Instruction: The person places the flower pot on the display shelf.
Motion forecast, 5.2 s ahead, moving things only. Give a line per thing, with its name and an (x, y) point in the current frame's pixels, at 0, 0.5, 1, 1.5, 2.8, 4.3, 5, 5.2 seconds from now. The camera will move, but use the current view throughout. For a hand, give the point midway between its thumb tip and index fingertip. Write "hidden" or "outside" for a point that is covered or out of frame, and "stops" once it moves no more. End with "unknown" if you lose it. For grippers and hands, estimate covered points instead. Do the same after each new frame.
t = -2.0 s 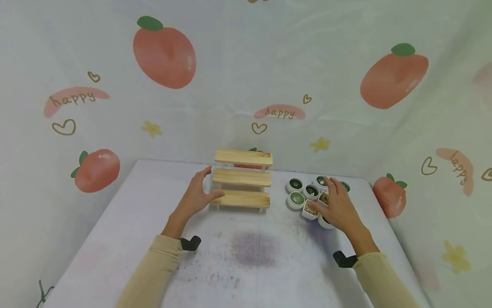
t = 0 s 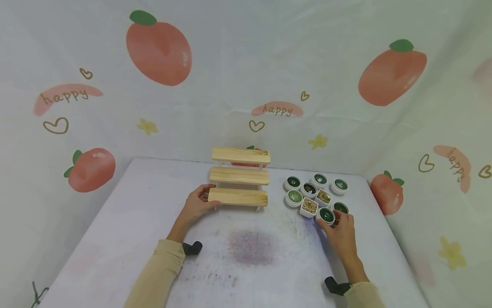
round white pot with dark green plant: (326, 216) (327, 215) (324, 206) (306, 199) (251, 194) (220, 191) stops
right hand: (326, 218) (327, 217) (324, 207) (305, 199) (247, 196) (217, 191) (218, 192) (221, 193)

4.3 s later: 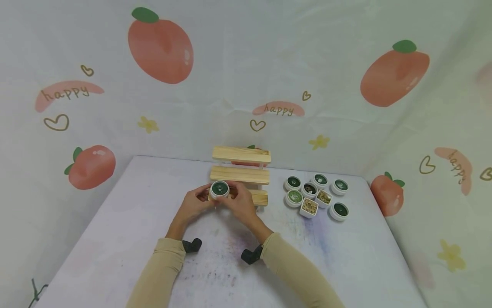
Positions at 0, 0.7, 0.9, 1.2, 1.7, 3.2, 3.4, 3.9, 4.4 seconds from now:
right hand: (217, 191) (218, 192) (222, 193) (231, 192) (252, 193) (306, 205) stops

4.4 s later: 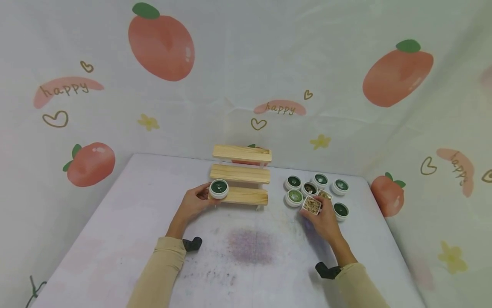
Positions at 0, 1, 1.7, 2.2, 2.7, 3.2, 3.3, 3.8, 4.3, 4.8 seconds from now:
square white pot with tan pebbles: (311, 205) (295, 189) (275, 186) (259, 189) (246, 188) (241, 188) stops
right hand: (307, 205) (292, 187) (272, 185) (256, 188) (244, 190) (238, 189) (237, 189) (236, 189) (237, 190) (251, 190)

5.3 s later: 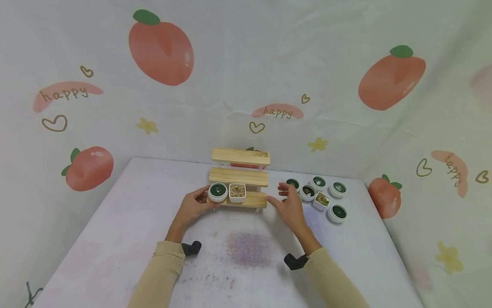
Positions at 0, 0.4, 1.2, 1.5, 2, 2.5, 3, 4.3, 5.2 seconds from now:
round white pot with light green plant: (292, 200) (292, 200) (292, 200) (293, 200) (292, 198) (287, 192) (273, 191) (256, 194) (255, 195)
right hand: (271, 191) (287, 196) (290, 200) (291, 200) (291, 199) (284, 192) (270, 191) (253, 195) (257, 195)

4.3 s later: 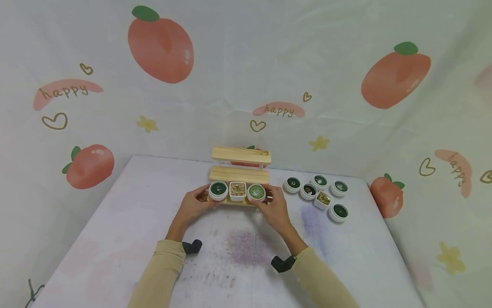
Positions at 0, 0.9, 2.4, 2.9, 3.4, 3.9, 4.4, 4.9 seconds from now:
round white pot with dark green plant: (338, 213) (338, 213) (338, 213) (338, 213) (340, 212) (340, 213) (340, 204) (325, 193)
right hand: (253, 194) (258, 194) (322, 197) (337, 204) (339, 211) (339, 213) (339, 202) (323, 190)

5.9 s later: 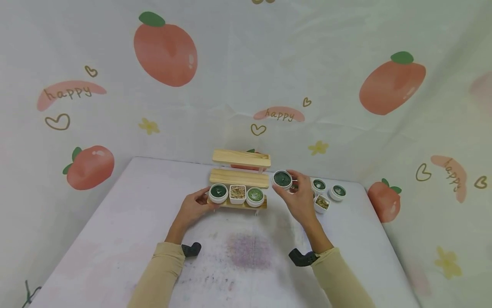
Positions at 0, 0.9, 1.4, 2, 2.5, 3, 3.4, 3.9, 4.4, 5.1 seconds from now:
round white pot with dark green plant: (282, 180) (248, 175) (233, 174) (225, 171) stops
right hand: (278, 180) (244, 175) (228, 173) (222, 170) (221, 170) (235, 168) (254, 166) (288, 174) (313, 187) (321, 201)

